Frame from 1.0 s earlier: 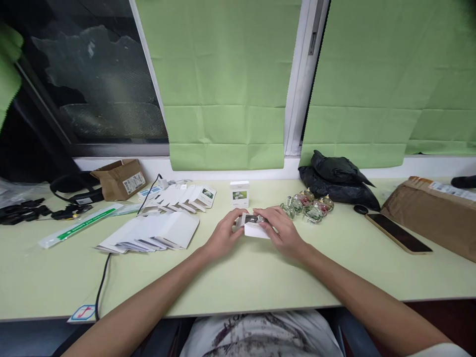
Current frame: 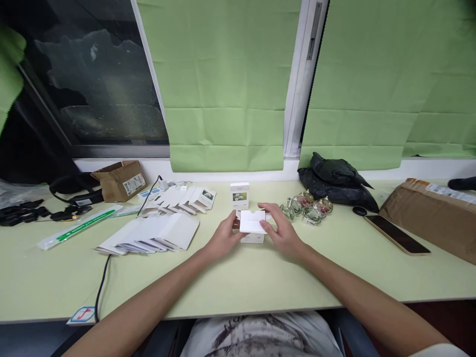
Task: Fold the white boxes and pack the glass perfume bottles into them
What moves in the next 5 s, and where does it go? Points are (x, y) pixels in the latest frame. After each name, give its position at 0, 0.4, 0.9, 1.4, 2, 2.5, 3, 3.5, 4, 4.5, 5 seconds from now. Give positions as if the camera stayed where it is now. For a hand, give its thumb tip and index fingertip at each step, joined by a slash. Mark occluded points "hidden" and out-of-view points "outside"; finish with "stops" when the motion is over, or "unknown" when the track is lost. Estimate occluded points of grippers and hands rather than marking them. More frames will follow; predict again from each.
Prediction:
white printed perfume box: (252, 226) (252, 228) (252, 228) (252, 229) (252, 229) (252, 226) (255, 237) (254, 233) (252, 234) (254, 235) (254, 230)
left hand: (251, 229)/(248, 218) (247, 229)/(234, 212) (250, 228)/(243, 215) (249, 228)/(243, 213) (247, 229)/(249, 220) (248, 224)/(246, 220) (254, 249)/(262, 222) (261, 253)/(254, 220) (262, 253)/(260, 220) (264, 253)/(260, 219) (249, 227)/(253, 214)
right hand: (265, 221)/(260, 208) (268, 221)/(259, 219) (265, 225)/(257, 219) (265, 223)/(258, 219) (261, 226)/(262, 215) (269, 219)/(260, 211) (268, 220)/(259, 220) (266, 219)/(261, 216) (260, 224)/(257, 217) (258, 225)/(262, 218) (263, 224)/(258, 216)

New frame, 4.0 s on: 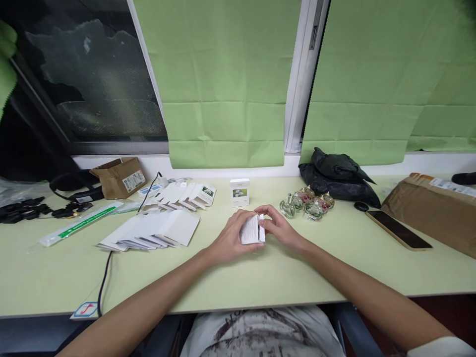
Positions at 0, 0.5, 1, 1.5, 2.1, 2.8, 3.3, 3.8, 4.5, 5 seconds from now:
white printed perfume box: (252, 230) (254, 231) (254, 226) (253, 223) (254, 222) (254, 221) (253, 221) (255, 221) (254, 222) (257, 219)
left hand: (262, 249)/(260, 216) (264, 249)/(260, 215) (249, 223)/(253, 210) (247, 220)/(253, 208) (250, 225)/(248, 212) (252, 227)/(251, 218) (252, 230)/(251, 217) (253, 230)/(252, 218) (252, 230)/(252, 219) (250, 226)/(249, 214)

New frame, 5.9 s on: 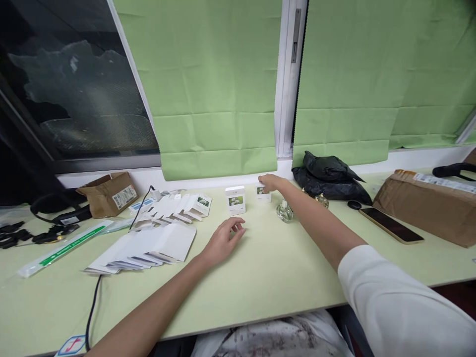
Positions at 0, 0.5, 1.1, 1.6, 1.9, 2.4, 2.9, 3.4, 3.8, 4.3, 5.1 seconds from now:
white printed perfume box: (236, 200) (236, 200) (236, 200) (236, 202) (239, 209) (243, 214) (256, 216) (255, 218) (253, 220) (253, 223) (250, 217)
clear glass perfume bottle: (284, 211) (284, 211) (284, 211) (282, 211) (282, 211) (279, 212) (278, 212) (278, 194) (257, 214) stops
left hand: (242, 230)/(244, 224) (239, 225)/(240, 223) (230, 210)/(215, 193) (231, 201)/(229, 193) (232, 210)/(231, 201) (236, 217)/(239, 209) (239, 225)/(248, 220) (242, 226)/(249, 223) (239, 225)/(248, 223) (247, 227)/(247, 212) (243, 222)/(245, 217)
right hand: (265, 193)/(261, 184) (264, 185)/(262, 175) (281, 194)/(284, 191) (279, 204)/(280, 197) (279, 202)/(281, 198) (279, 207)/(278, 200) (276, 210)/(280, 207) (278, 198)/(282, 190) (261, 219)/(259, 209) (261, 218)/(257, 208) (263, 216)/(255, 212)

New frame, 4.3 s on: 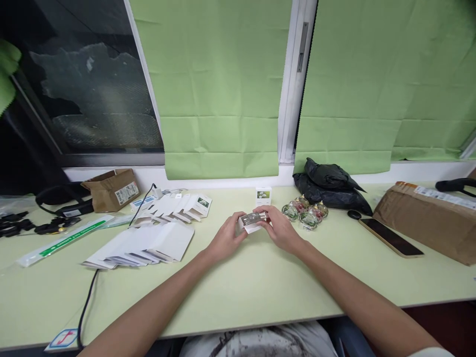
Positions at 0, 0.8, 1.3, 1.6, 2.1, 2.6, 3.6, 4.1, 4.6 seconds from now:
left hand: (245, 230)/(246, 215) (242, 225)/(244, 220) (241, 225)/(244, 221) (242, 225)/(244, 220) (242, 227)/(245, 219) (251, 229)/(250, 222) (247, 227)/(239, 216) (243, 228)/(238, 223) (242, 224)/(239, 217)
right hand: (260, 222)/(256, 212) (262, 220)/(255, 216) (258, 220)/(258, 218) (260, 219)/(253, 219) (259, 223)/(247, 217) (259, 219)/(255, 219) (253, 224)/(252, 220) (254, 230)/(256, 217) (256, 227)/(256, 213)

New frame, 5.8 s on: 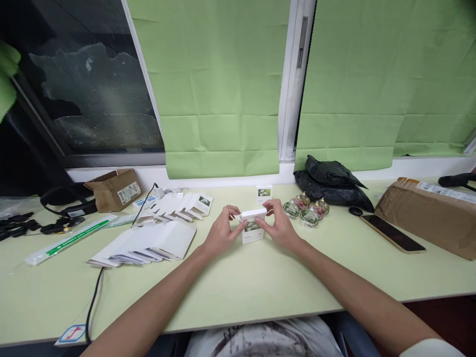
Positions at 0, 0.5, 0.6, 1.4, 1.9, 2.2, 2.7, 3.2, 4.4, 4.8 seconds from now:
right hand: (259, 219)/(263, 206) (259, 220)/(260, 208) (259, 219)/(259, 209) (260, 221)/(263, 218) (260, 218)/(261, 212) stops

